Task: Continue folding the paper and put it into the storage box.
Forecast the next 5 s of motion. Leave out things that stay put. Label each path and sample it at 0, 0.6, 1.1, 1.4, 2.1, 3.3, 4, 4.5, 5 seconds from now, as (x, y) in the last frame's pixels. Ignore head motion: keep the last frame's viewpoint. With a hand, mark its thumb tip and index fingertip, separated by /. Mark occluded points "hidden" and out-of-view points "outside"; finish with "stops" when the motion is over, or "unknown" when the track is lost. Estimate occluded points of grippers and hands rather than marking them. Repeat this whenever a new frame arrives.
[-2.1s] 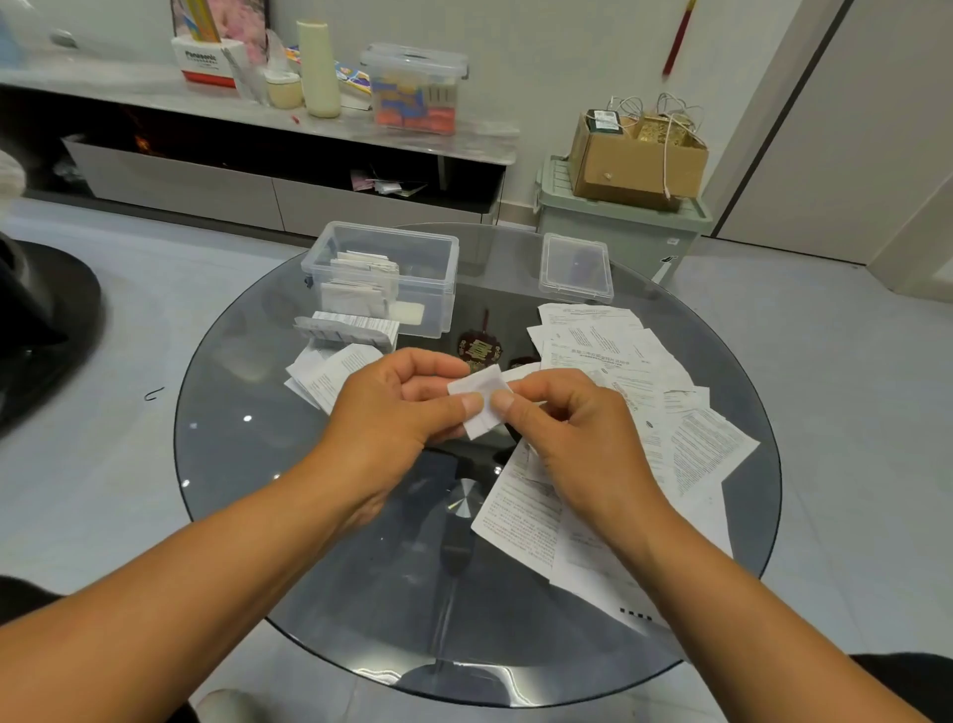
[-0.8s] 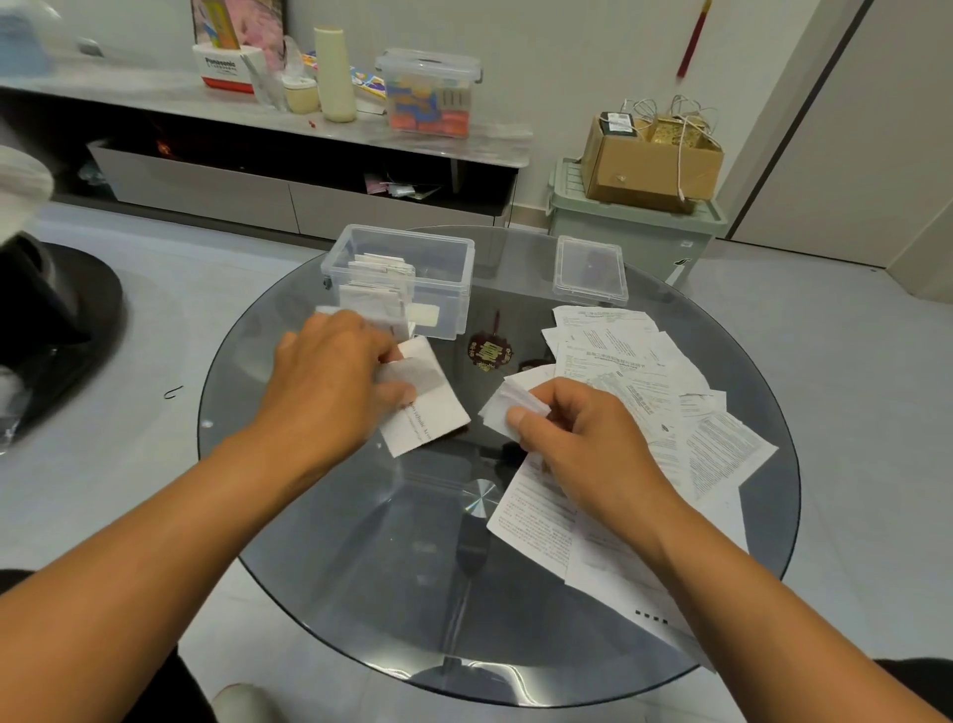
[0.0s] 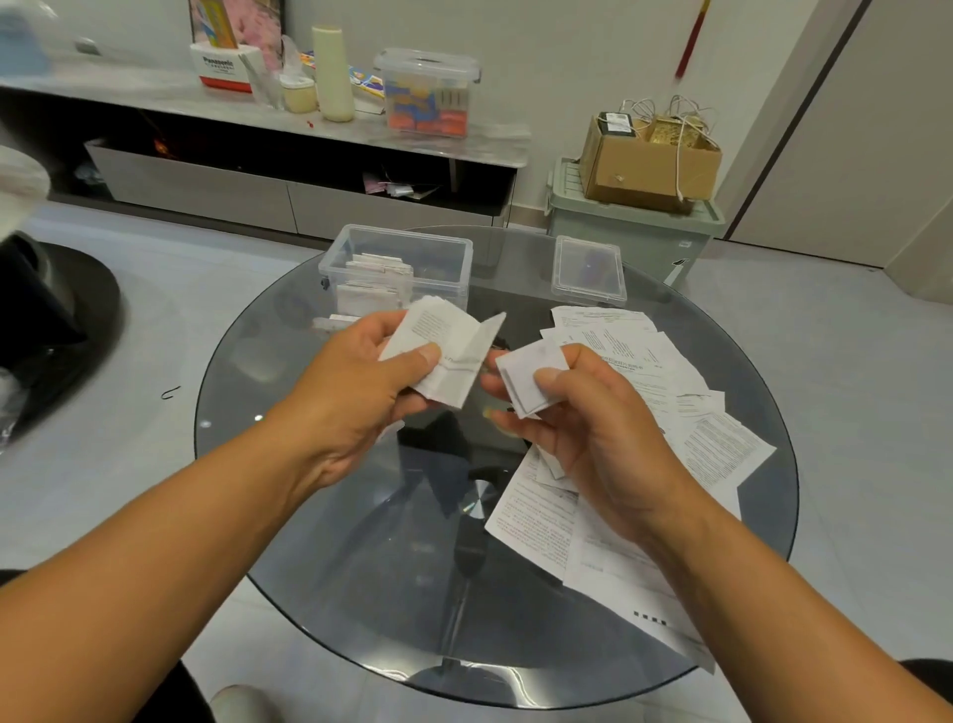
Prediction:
small folded white paper: (530, 376) (515, 377) (525, 376) (544, 360) (546, 352) (519, 409) (511, 419) (505, 418) (498, 414)
folded leaflet with bold heading: (442, 349) (475, 350) (491, 371) (493, 372) (487, 396) (493, 407) (475, 416) (467, 413) (462, 400)
small folded white paper square: (332, 391) (332, 391) (332, 391) (332, 391) (332, 391) (332, 391) (380, 436) (416, 458) (425, 463)
left hand: (434, 349)/(435, 318) (453, 343)/(487, 347) (478, 395)/(498, 344) (483, 378)/(494, 364) (475, 391)/(494, 375) (480, 407)/(474, 401) (387, 412)/(366, 400) (446, 450)/(420, 441) (433, 451)/(422, 461)
right hand: (534, 378)/(524, 376) (519, 378)/(505, 376) (527, 377)/(530, 387) (549, 359)/(551, 367) (551, 356)/(548, 352) (508, 415)/(512, 417) (498, 421)/(503, 430) (490, 422)/(493, 429) (488, 420)/(485, 421)

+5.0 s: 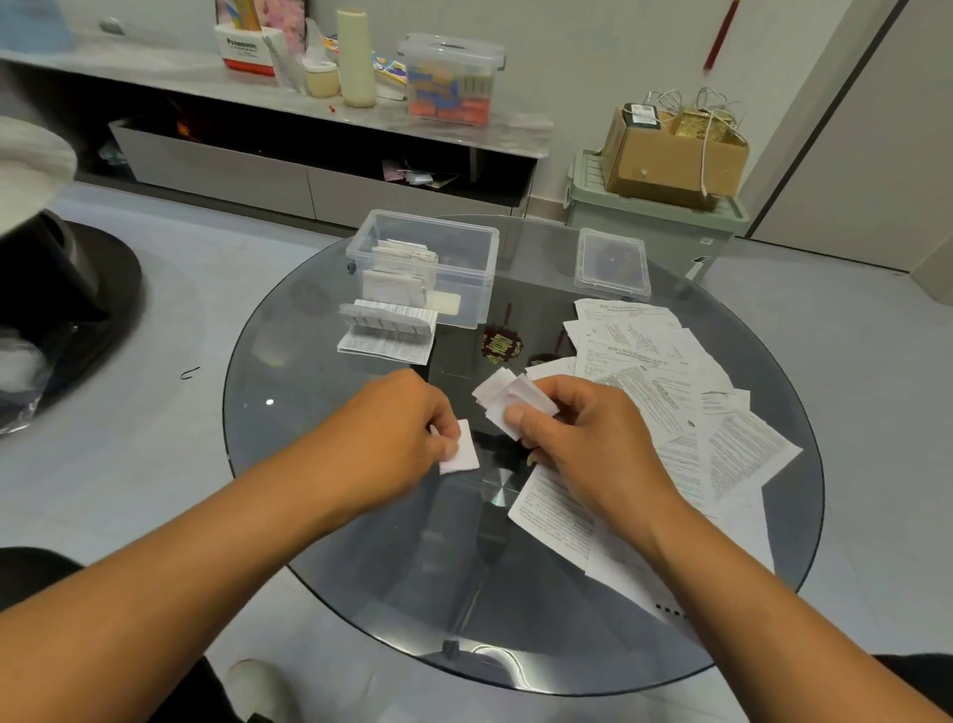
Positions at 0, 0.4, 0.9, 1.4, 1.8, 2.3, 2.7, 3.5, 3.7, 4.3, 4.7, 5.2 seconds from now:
small folded white paper: (524, 404) (504, 412) (503, 397) (498, 416) (516, 391) (499, 395) (500, 394) (461, 428) (463, 441) (521, 379) (512, 366) (503, 393)
folded printed leaflet: (389, 331) (389, 331) (394, 333) (399, 335) (422, 361) (448, 400) (440, 399) (454, 375) (452, 382) hidden hidden hidden
clear plastic storage box: (424, 265) (424, 265) (424, 265) (424, 265) (424, 265) (424, 265) (424, 265) (424, 265) (424, 265) (424, 265) (424, 265) (439, 279)
left hand: (457, 438)/(446, 448) (461, 451)/(449, 431) (436, 339)/(444, 337) (391, 339)/(365, 327) (387, 359)/(395, 357) (433, 391)/(434, 360) (438, 397)/(423, 395) (455, 381)/(482, 382) (451, 351)/(473, 387) (483, 356)/(514, 373) (498, 359)/(494, 370) (385, 278)/(400, 269)
right hand: (514, 409)/(511, 410) (503, 421)/(496, 408) (510, 399)/(523, 413) (504, 409)/(513, 423) (519, 386)/(534, 414) (498, 389)/(503, 411) (500, 386)/(487, 382) (474, 421)/(447, 407) (475, 437)/(464, 434) (523, 372)/(505, 373) (524, 352)/(512, 366) (510, 390)/(509, 392)

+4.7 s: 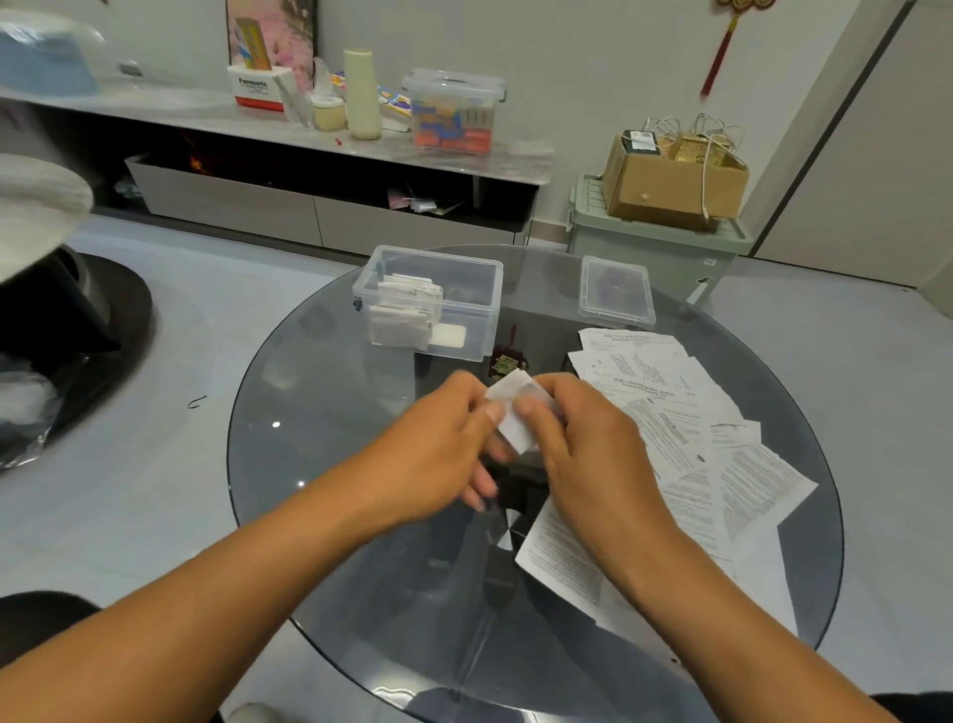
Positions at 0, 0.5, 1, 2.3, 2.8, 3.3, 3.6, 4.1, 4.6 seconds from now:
small folded white paper: (517, 405) (508, 430) (565, 330) (445, 373) (439, 376) hidden hidden hidden hidden
clear plastic storage box: (429, 301) (442, 314) (484, 419) (452, 416) (465, 401) (460, 401) (464, 398) (466, 397) (431, 317)
left hand: (503, 398)/(498, 409) (389, 315)/(405, 305) (468, 481)/(470, 404) (438, 437)/(430, 354) (437, 439)/(435, 363) (432, 440)/(426, 352) (434, 439)/(423, 382) (441, 432)/(443, 321) (430, 366)/(399, 265)
right hand: (528, 392)/(517, 405) (515, 427)/(514, 429) (556, 339)/(562, 309) (455, 376)/(475, 382) (439, 379)/(440, 383) (436, 355)/(462, 380) (469, 373)/(460, 392) (429, 370)/(446, 378) (565, 383)/(589, 368)

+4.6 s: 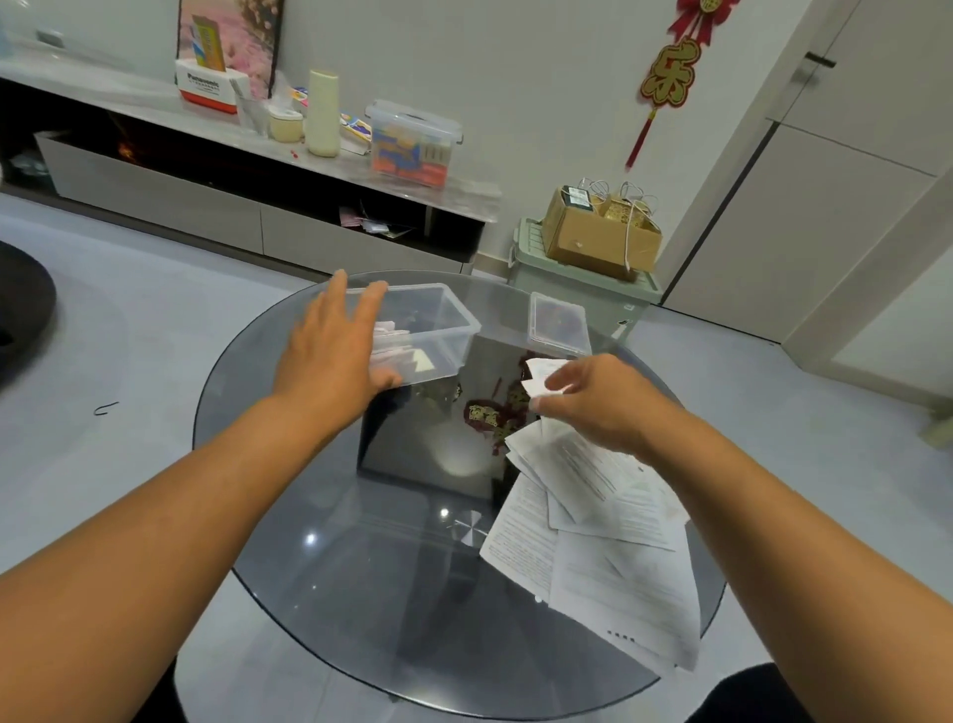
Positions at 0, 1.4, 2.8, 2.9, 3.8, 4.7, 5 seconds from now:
white paper slip: (546, 379) (527, 474) (500, 474) (498, 479) (494, 473) (438, 401) (445, 408)
printed leaflet with blue logo: hidden (605, 428) (605, 428) (605, 428) (605, 428) (599, 448) (586, 461)
left hand: (400, 378)/(379, 283) (507, 486)/(509, 414) (497, 499)/(494, 469) (501, 511)/(497, 461) (494, 472)/(502, 454) (484, 446)/(452, 402) (535, 539)/(552, 462)
right hand: (526, 399)/(543, 387) (516, 478)/(539, 415) (502, 506)/(503, 429) (505, 496)/(507, 425) (499, 468)/(510, 478) (552, 513)/(534, 475) (551, 483)/(538, 490)

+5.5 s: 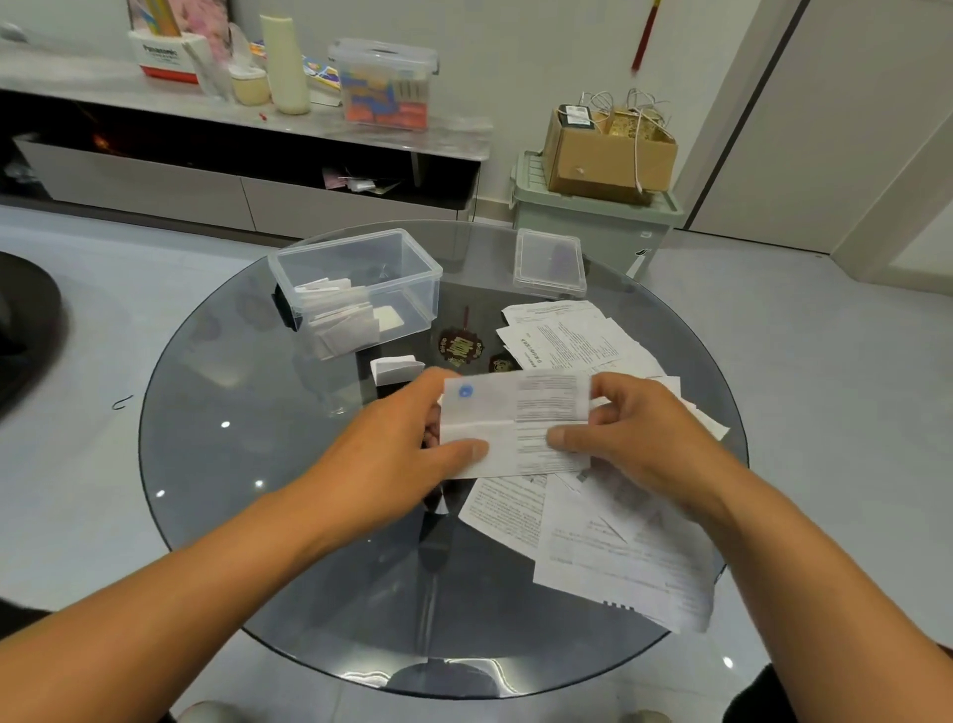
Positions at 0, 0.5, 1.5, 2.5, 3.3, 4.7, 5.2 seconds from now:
printed leaflet with blue logo: (515, 423) (511, 430) (472, 429) (440, 460) (446, 421) (394, 361) (383, 347)
printed white paper sheet: (578, 346) (578, 346) (578, 346) (578, 346) (578, 346) (557, 352) (461, 452)
left hand: (480, 447)/(481, 396) (487, 455)/(502, 424) (463, 414)/(478, 417) (441, 480)/(446, 424) (442, 411)/(476, 421) (404, 381)/(388, 383) (388, 411)/(452, 400)
right hand: (547, 437)/(555, 410) (532, 421)/(583, 347) (494, 458)/(494, 441) (471, 441)/(491, 442) (474, 427)/(462, 417) (543, 348)/(531, 353) (503, 476)/(488, 475)

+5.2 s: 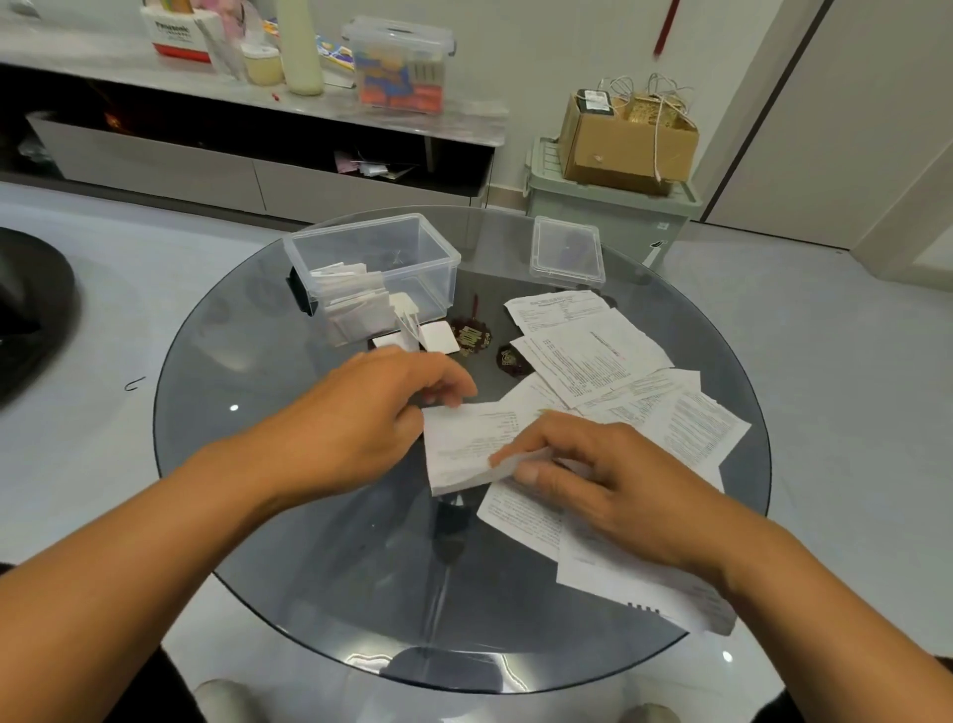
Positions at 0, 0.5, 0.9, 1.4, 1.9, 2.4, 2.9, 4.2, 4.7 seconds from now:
printed white paper sheet: (479, 444) (481, 457) (482, 460) (460, 462) (462, 449) (458, 451) (448, 394) (406, 367) (406, 367)
printed instruction sheet: (596, 355) (596, 355) (596, 355) (596, 355) (596, 355) (596, 355) (592, 350) (511, 431) (523, 433)
left hand: (404, 401)/(470, 391) (470, 495)/(484, 402) (470, 520)/(478, 445) (472, 525)/(472, 438) (448, 444)/(437, 455) (462, 471)/(460, 417) (411, 407)/(451, 394) (450, 504)/(493, 381) (493, 447)/(503, 410)
right hand: (521, 470)/(505, 469) (472, 474)/(504, 362) (527, 438)/(532, 382) (509, 479)/(480, 396) (471, 481)/(472, 461) (460, 457)/(479, 437) (540, 385)/(565, 351) (526, 447)/(520, 439) (568, 406)/(586, 358)

